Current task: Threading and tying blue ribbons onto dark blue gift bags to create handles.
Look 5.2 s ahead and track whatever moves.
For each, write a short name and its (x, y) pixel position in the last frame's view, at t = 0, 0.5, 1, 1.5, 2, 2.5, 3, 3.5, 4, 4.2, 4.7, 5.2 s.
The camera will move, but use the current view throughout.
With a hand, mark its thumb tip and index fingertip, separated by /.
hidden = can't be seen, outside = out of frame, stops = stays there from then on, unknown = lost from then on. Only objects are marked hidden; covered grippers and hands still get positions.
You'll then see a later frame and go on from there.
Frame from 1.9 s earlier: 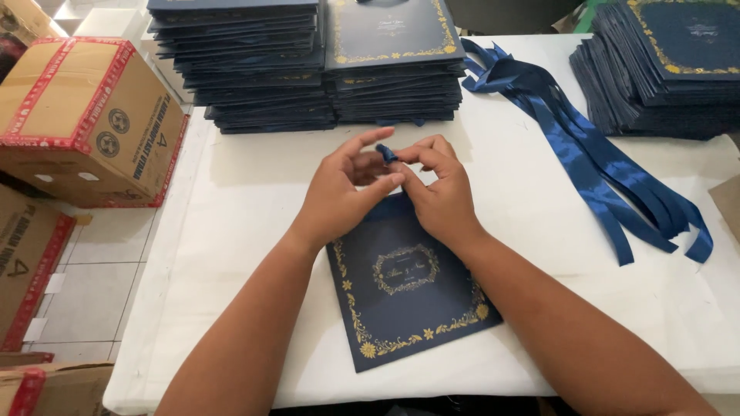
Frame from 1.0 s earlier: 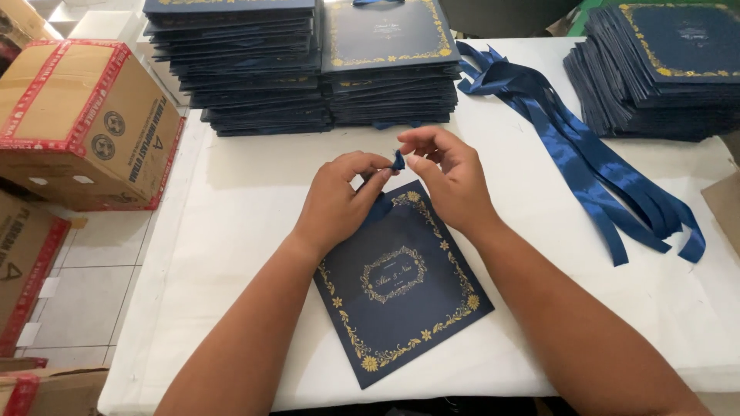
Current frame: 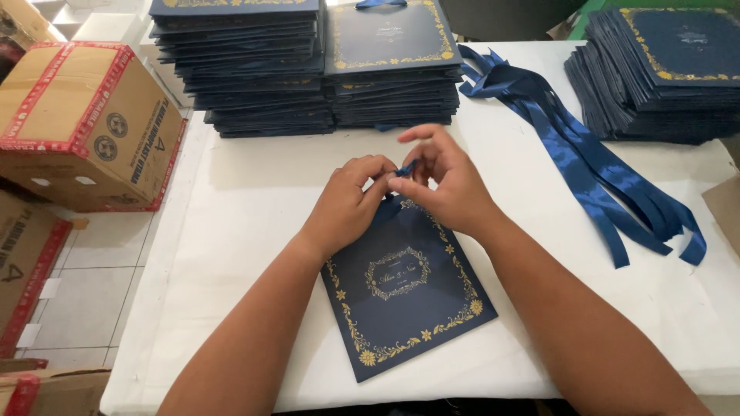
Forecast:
dark blue gift bag with gold border: (399, 277) (400, 276) (403, 276) (528, 383) outside (536, 352) (532, 236) (424, 270) (425, 279) stops
blue satin ribbon: (393, 191) (391, 189) (400, 183) (621, 370) outside (527, 367) hidden hidden hidden hidden hidden hidden
blue satin ribbon: hidden hidden hidden hidden hidden hidden hidden hidden hidden hidden (620, 192) (693, 160)
left hand: (395, 172)/(398, 185) (391, 171)/(395, 184) (392, 166)/(391, 158) (469, 401)/outside outside outside/(466, 372) (423, 256)/(380, 179) (377, 245)/(343, 179) (448, 315)/(458, 247) (448, 314)/(459, 246) (448, 299)/(451, 248) (443, 290)/(448, 222)
right hand: (391, 185)/(399, 144) (406, 168)/(406, 163) (418, 150)/(420, 145) outside outside outside/(624, 342) (620, 294)/(617, 259) (549, 201)/(548, 211) (620, 175)/(631, 182) (640, 165)/(636, 171) (637, 165)/(639, 172) outside/(736, 128)

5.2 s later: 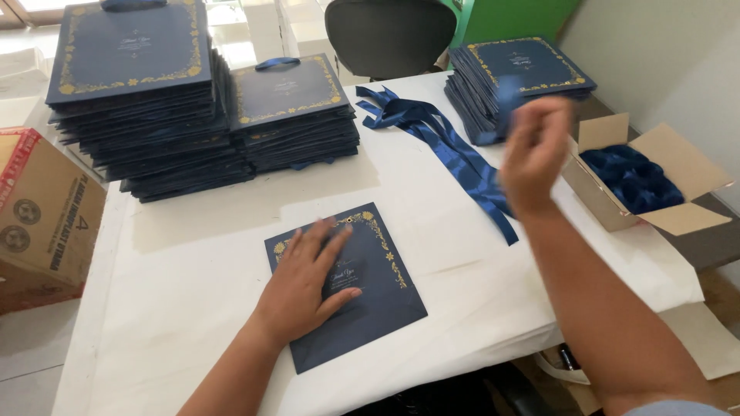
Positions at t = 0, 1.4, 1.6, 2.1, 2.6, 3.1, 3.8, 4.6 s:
blue satin ribbon: (506, 144) (438, 221) (439, 218) (439, 214) (437, 217) (438, 216) (440, 218) (449, 212)
left hand: (359, 289)/(350, 229) (313, 236)/(319, 247) (323, 245)/(312, 217) (319, 245)/(318, 235) (318, 248)/(323, 241) (315, 255)/(323, 250) (316, 247)/(319, 243) (331, 241)/(321, 213)
right hand: (529, 110)/(524, 117) (324, 250)/(322, 240) (331, 237)/(332, 237) (330, 237)/(327, 237) (328, 242)/(322, 240) (324, 249)/(318, 249) (326, 241)/(325, 243) (349, 225)/(351, 225)

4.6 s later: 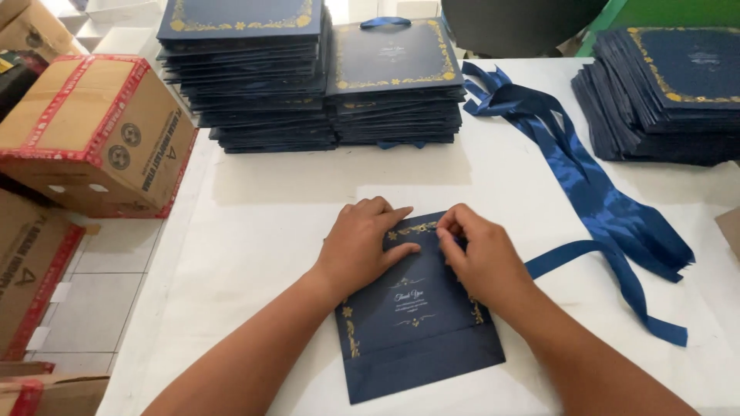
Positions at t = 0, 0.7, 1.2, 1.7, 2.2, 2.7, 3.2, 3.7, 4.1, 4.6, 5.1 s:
dark blue gift bag with gold border: (414, 305) (413, 337) (418, 342) (420, 345) (414, 332) (415, 332) (421, 336) (457, 340) stops
blue satin ribbon: (572, 250) (556, 248) (556, 248) (564, 249) (540, 276) (438, 222) (355, 205) (408, 223) (435, 228) (427, 235) (442, 236)
left hand: (414, 246)/(408, 210) (393, 260)/(406, 258) (396, 265)/(408, 262) (400, 260)/(408, 251) (389, 223)/(392, 197) (395, 225)/(385, 210) (316, 153)/(318, 121) (384, 218)/(403, 161) (437, 264)/(448, 201) (407, 219)/(405, 187) (417, 228)/(416, 223)
right hand: (439, 233)/(440, 232) (422, 261)/(427, 269) (417, 268)/(424, 274) (410, 266)/(421, 270) (445, 250)/(423, 224) (405, 262)/(410, 255) (402, 275)/(399, 228) (423, 240)/(433, 190) (453, 216)/(448, 194) (424, 238)/(425, 223) (421, 245)/(425, 212)

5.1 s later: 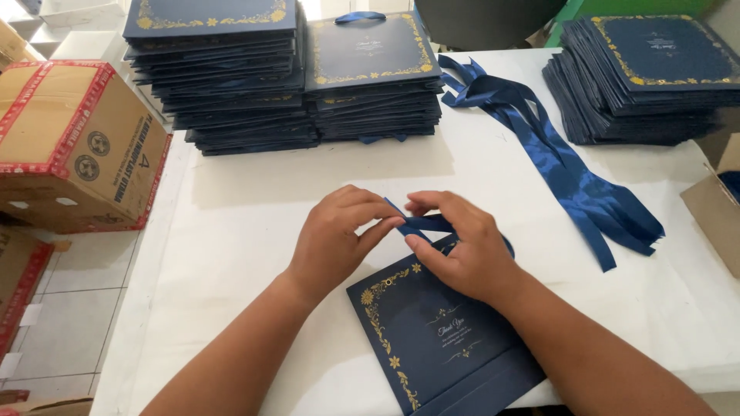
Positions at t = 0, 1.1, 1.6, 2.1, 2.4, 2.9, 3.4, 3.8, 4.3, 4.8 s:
blue satin ribbon: (428, 224) (433, 233) (434, 237) (435, 236) (436, 236) (436, 232) (468, 255) stops
left hand: (402, 218)/(402, 213) (405, 229)/(410, 218) (405, 242)/(409, 232) (398, 235)/(406, 219) (398, 231)/(404, 224) (400, 244)/(389, 244) (385, 261)/(383, 268) (382, 259)/(390, 263) (378, 259)/(389, 264) (371, 252)/(388, 269)
right hand: (407, 235)/(410, 201) (418, 225)/(413, 224) (418, 229)/(412, 229) (412, 226)/(409, 228) (412, 226)/(411, 230) (420, 223)/(418, 224) (404, 278)/(410, 278) (405, 277)/(410, 274) (404, 275)/(408, 276) (400, 272)/(405, 273)

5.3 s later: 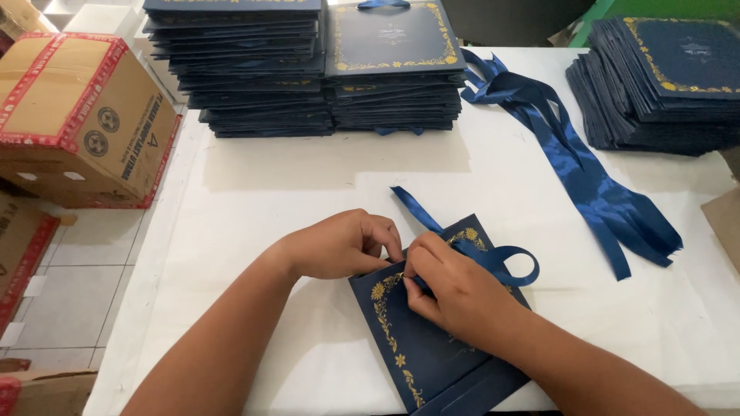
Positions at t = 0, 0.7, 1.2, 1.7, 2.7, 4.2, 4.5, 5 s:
dark blue gift bag with gold border: (445, 321) (446, 319) (443, 318) (438, 314) (427, 305) (426, 315) stops
blue satin ribbon: (476, 252) (475, 252) (417, 265) (420, 253) (405, 233) (408, 246) (406, 246) (405, 240)
left hand: (389, 266)/(401, 273) (385, 253)/(393, 255) (330, 169)/(319, 181) (357, 218)/(349, 216) (386, 236)/(385, 239) (367, 183)/(356, 192) (378, 176)/(351, 170) (384, 139)/(380, 134)
right hand: (410, 279)/(415, 280) (404, 295)/(416, 276) (447, 223)/(444, 212) (427, 206)/(433, 212) (430, 232)/(429, 230) (450, 162)/(448, 174) (412, 167)/(435, 171) (407, 143)/(416, 129)

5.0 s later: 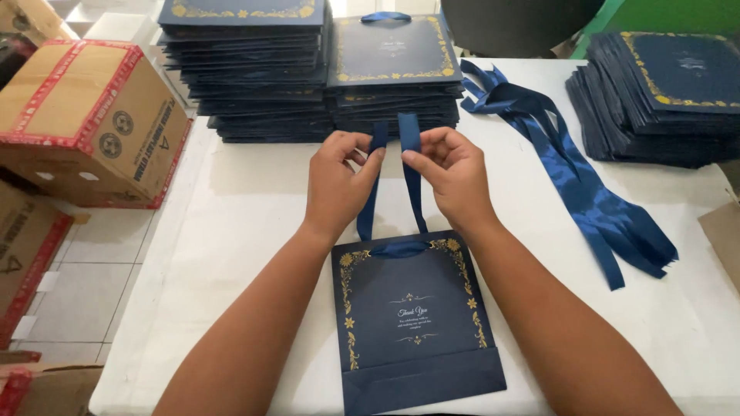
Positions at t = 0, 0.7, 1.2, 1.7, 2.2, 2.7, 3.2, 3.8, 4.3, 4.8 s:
dark blue gift bag with gold border: (414, 318) (414, 318) (414, 318) (414, 318) (414, 318) (414, 293) (417, 257) (403, 277) stops
blue satin ribbon: (399, 247) (394, 206) (401, 204) (403, 205) (399, 201) (384, 173) (398, 168) (374, 184) (372, 193) (374, 198)
left hand: (380, 150)/(377, 146) (388, 150)/(390, 157) (385, 145)/(386, 145) (393, 176)/(395, 158) (384, 159)/(384, 160) (361, 132)/(364, 138) (381, 166)/(366, 129) (367, 190)/(362, 122) (367, 201)/(369, 153) (370, 184)/(371, 138)
right hand: (402, 154)/(411, 142) (392, 159)/(397, 144) (390, 166)/(390, 166) (389, 174)/(392, 174) (391, 168)/(386, 164) (396, 174)/(381, 181) (393, 165)/(389, 153) (377, 188)/(385, 195) (379, 203)/(382, 205) (391, 187)/(386, 193)

